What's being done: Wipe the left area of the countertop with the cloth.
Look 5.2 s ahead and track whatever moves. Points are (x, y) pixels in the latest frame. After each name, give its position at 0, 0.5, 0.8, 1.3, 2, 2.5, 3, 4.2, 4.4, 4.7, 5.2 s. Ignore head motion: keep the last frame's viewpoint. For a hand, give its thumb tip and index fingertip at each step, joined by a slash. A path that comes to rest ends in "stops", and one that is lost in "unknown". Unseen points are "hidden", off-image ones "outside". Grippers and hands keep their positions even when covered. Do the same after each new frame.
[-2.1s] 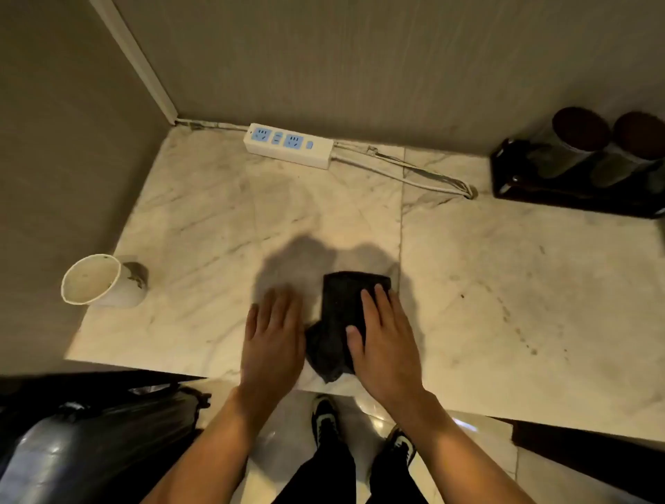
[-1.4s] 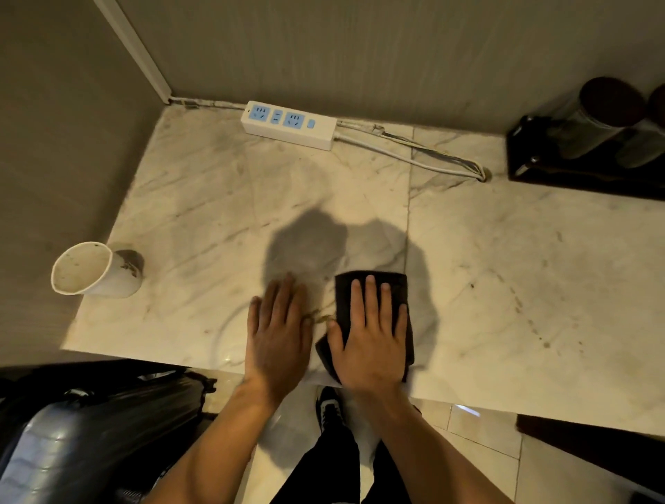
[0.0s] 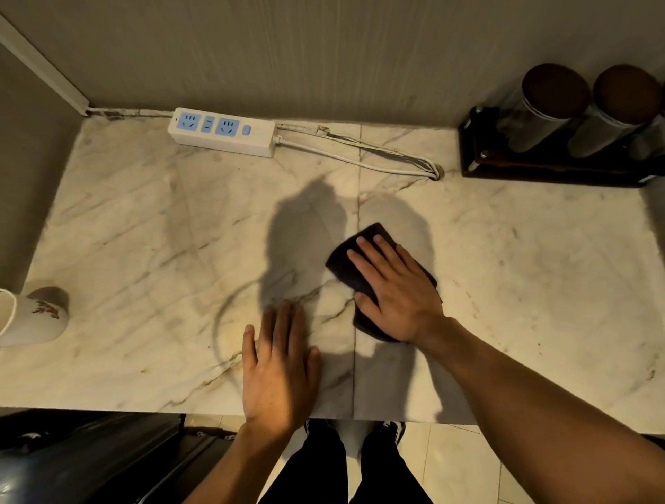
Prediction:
black cloth: (381, 283) (385, 235) (392, 227) (407, 239) (414, 323) (426, 365) (450, 363) (460, 238) (463, 230) (478, 242) (480, 283)
left hand: (311, 349)/(294, 312) (310, 350)/(295, 310) (309, 350)/(294, 311) (310, 350)/(295, 311) (311, 348)/(293, 313) (351, 331)/(338, 300) (377, 322)/(363, 286) stops
right hand: (357, 289)/(354, 247) (360, 231)/(368, 194) (369, 211)/(388, 181) (388, 223)/(421, 200) (395, 303)/(430, 280) (398, 352)/(425, 317) (424, 366)/(426, 321) (435, 226)/(448, 194) (442, 214)/(464, 187) (465, 219)/(502, 207) (471, 263)/(511, 256)

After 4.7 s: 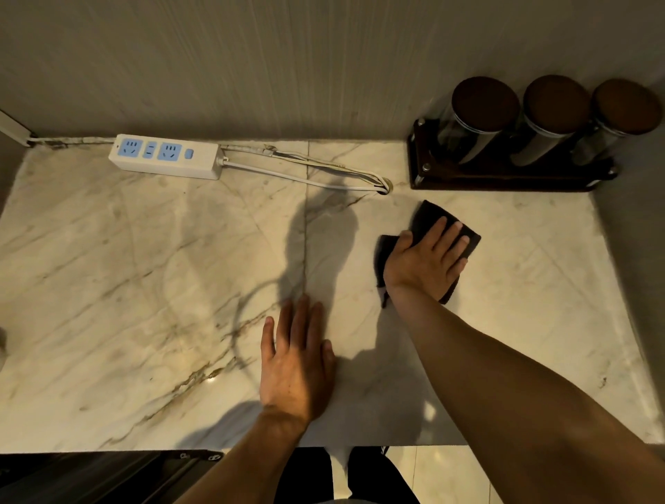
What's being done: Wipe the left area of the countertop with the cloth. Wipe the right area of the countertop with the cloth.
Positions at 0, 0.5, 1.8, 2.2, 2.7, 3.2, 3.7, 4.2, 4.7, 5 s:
black cloth: (426, 255) (428, 297) (461, 403) (469, 381) (467, 325) (465, 258) (478, 238) (489, 282) (496, 341) (513, 383)
left hand: (324, 341)/(313, 306) (324, 342)/(314, 309) (349, 341)/(338, 306) (380, 336)/(364, 306) (382, 336)/(363, 304) stops
right hand: (411, 233)/(448, 219) (417, 277)/(458, 268) (436, 403)/(443, 356) (452, 390)/(441, 343) (446, 328)/(441, 286) (440, 253)/(449, 218) (466, 217)/(499, 202) (480, 261)/(519, 254) (488, 318)/(531, 311) (502, 357)/(544, 344)

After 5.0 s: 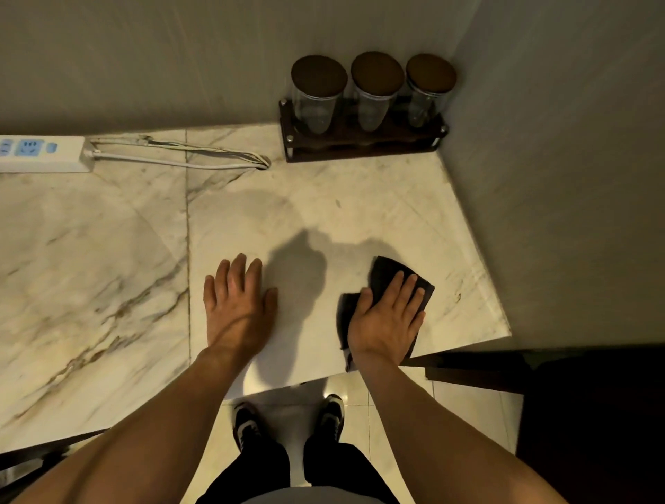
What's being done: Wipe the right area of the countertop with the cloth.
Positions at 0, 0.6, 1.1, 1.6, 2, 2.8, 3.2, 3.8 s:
black cloth: (384, 311) (402, 311) (394, 274) (381, 213) (386, 195) (417, 201) (428, 230) (448, 285)
left hand: (269, 289)/(253, 265) (314, 294)/(299, 265) (323, 291)/(308, 268) stops
right hand: (372, 289)/(405, 273) (378, 313)/(382, 275) (373, 277)/(369, 242) (360, 212)/(362, 182) (369, 178)/(383, 157) (408, 185)/(437, 176) (420, 214)/(449, 204) (442, 268)/(472, 256)

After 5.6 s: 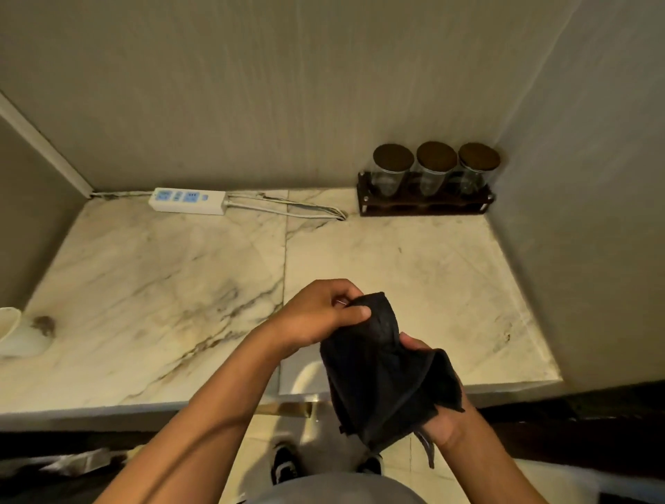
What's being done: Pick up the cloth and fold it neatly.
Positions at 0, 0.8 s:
black cloth: (384, 376) (272, 331)
left hand: (369, 310)/(365, 312) (235, 323)/(249, 319)
right hand: (409, 347)/(390, 346) (293, 326)/(289, 309)

